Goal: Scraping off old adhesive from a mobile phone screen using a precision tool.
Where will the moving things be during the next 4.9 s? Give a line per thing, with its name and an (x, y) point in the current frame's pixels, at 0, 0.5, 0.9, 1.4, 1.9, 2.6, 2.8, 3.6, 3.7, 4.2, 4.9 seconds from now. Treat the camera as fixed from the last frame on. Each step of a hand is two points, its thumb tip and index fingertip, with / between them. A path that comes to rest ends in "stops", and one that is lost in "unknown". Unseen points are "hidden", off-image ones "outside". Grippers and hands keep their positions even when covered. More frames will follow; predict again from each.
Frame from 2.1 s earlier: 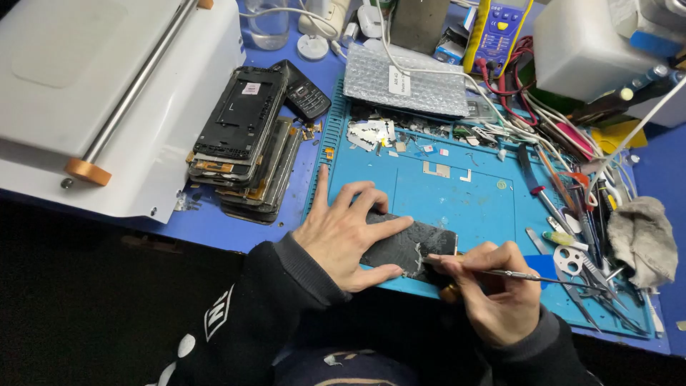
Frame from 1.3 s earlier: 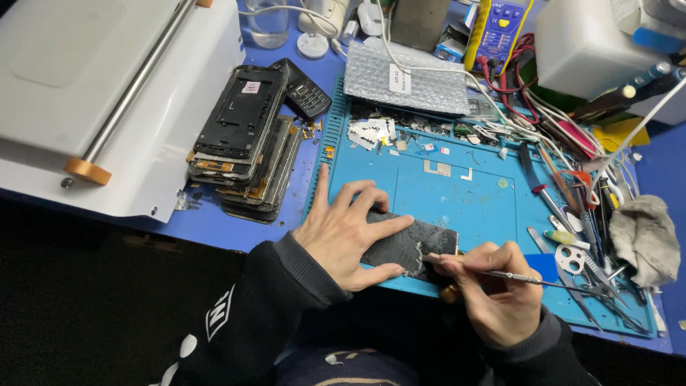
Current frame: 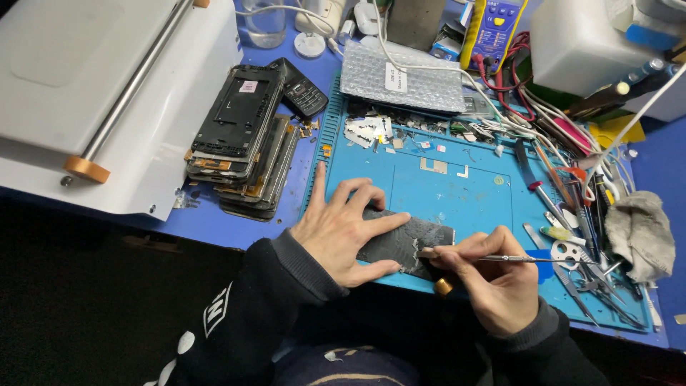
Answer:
metal precision scraper knife: (504, 258) (518, 262) (513, 264) (508, 268) (498, 270) (494, 270) (495, 272) (494, 272) (496, 274) (496, 273) (501, 277)
left hand: (395, 272)/(402, 215) (397, 274)/(403, 217) (395, 279)/(402, 221) (392, 279)/(396, 225) (391, 273)/(394, 221) (391, 275)/(391, 222) (390, 276)/(391, 223) (389, 275)/(391, 223) (390, 274)/(390, 222) (392, 271)/(396, 217) (391, 279)/(398, 224)
right hand: (450, 257)/(469, 257) (474, 254)/(493, 251) (463, 264)/(488, 258) (463, 257)/(491, 254) (451, 258)/(480, 261) (449, 259)/(479, 267) (451, 258)/(483, 265) (450, 260)/(480, 270) (451, 260)/(483, 269) (449, 255)/(481, 259) (445, 266)/(463, 272)

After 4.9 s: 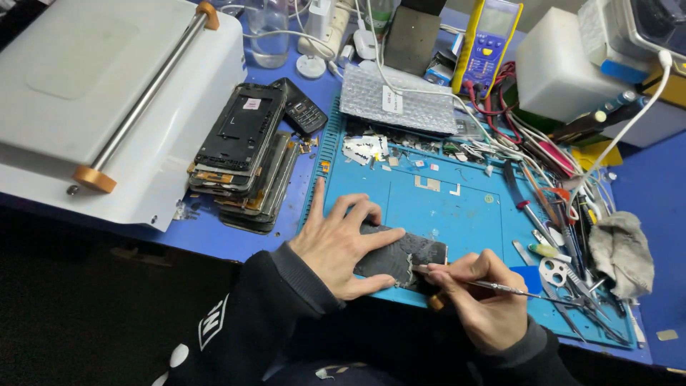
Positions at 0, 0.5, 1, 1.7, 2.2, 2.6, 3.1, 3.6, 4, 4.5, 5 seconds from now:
metal precision scraper knife: (496, 286) (497, 288) (489, 284) (490, 282) (486, 278) (492, 278) (482, 282) stops
left hand: (389, 287)/(396, 232) (389, 287)/(397, 231) (389, 281)/(397, 228) (385, 276)/(384, 230) stops
right hand: (442, 274)/(459, 281) (448, 275)/(468, 283) (437, 274)/(459, 281) (448, 267)/(474, 278) (445, 267)/(471, 273) (451, 268)/(477, 274) (441, 268)/(467, 281) stops

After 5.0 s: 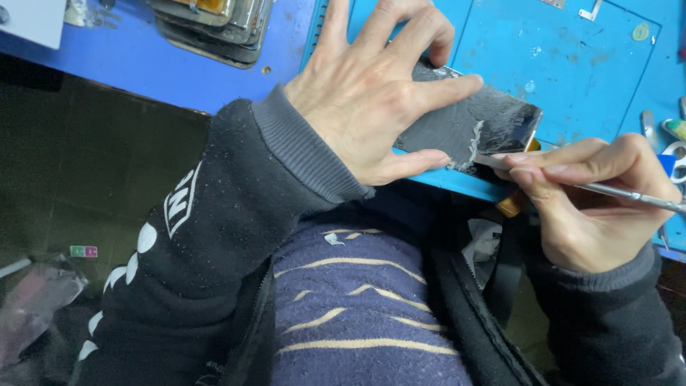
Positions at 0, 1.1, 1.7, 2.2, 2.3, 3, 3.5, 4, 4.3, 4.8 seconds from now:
metal precision scraper knife: (607, 190) (603, 199) (594, 203) (594, 211) (594, 209) (626, 206) (585, 225) (591, 224) (591, 229) (603, 227)
left hand: (440, 160)/(464, 80) (442, 167)/(467, 80) (436, 169)/(464, 81) (437, 166)/(465, 81) (437, 167)/(464, 80) (441, 168)/(482, 69) (437, 172)/(474, 81) stops
right hand: (532, 157)/(569, 186) (527, 166)/(566, 190) (521, 170)/(559, 186) (523, 172)/(559, 194) (519, 173)/(556, 194) (532, 176)/(562, 193) (508, 187)/(538, 201) (506, 182)/(536, 196) (504, 180)/(536, 190) (509, 184)/(541, 196)

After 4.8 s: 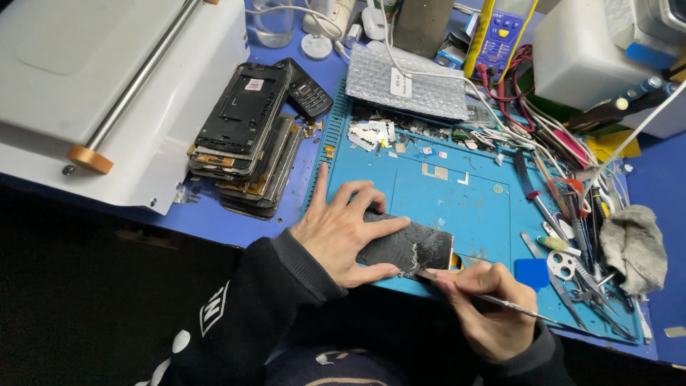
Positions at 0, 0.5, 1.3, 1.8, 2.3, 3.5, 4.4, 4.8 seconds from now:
metal precision scraper knife: (503, 303) (498, 301) (487, 296) (492, 293) (487, 296) (486, 294) stops

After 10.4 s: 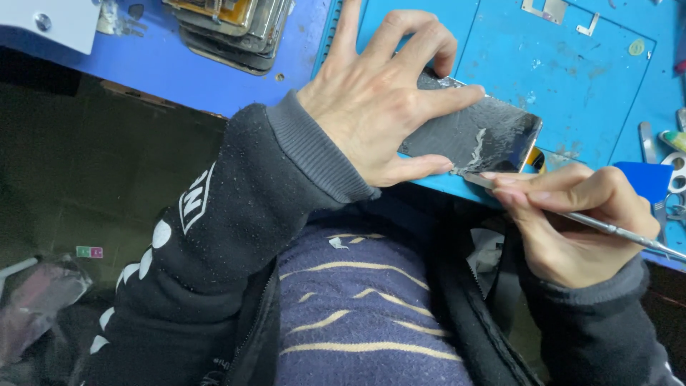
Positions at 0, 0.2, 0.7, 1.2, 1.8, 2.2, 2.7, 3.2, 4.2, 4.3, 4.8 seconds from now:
metal precision scraper knife: (588, 222) (590, 221) (579, 217) (578, 222) (578, 219) (578, 222) (582, 220) (601, 233) (609, 234) (599, 232) (609, 215)
left hand: (444, 167)/(470, 88) (442, 167)/(468, 89) (442, 167)/(471, 88) (441, 171)/(472, 89) (443, 170)/(471, 90) (443, 171)/(475, 87) (455, 178)/(497, 89) (455, 182)/(493, 97) (456, 183)/(500, 95) (457, 181)/(501, 94) (442, 169)/(473, 87)
right hand: (507, 181)/(549, 199) (505, 183)/(549, 198) (504, 182)/(544, 196) (498, 180)/(544, 198) (497, 180)/(543, 198) (501, 186)/(542, 200) (497, 193)/(526, 205) (522, 196)/(564, 194) (524, 202)/(547, 204) (515, 194)/(542, 202) (530, 179)/(575, 192)

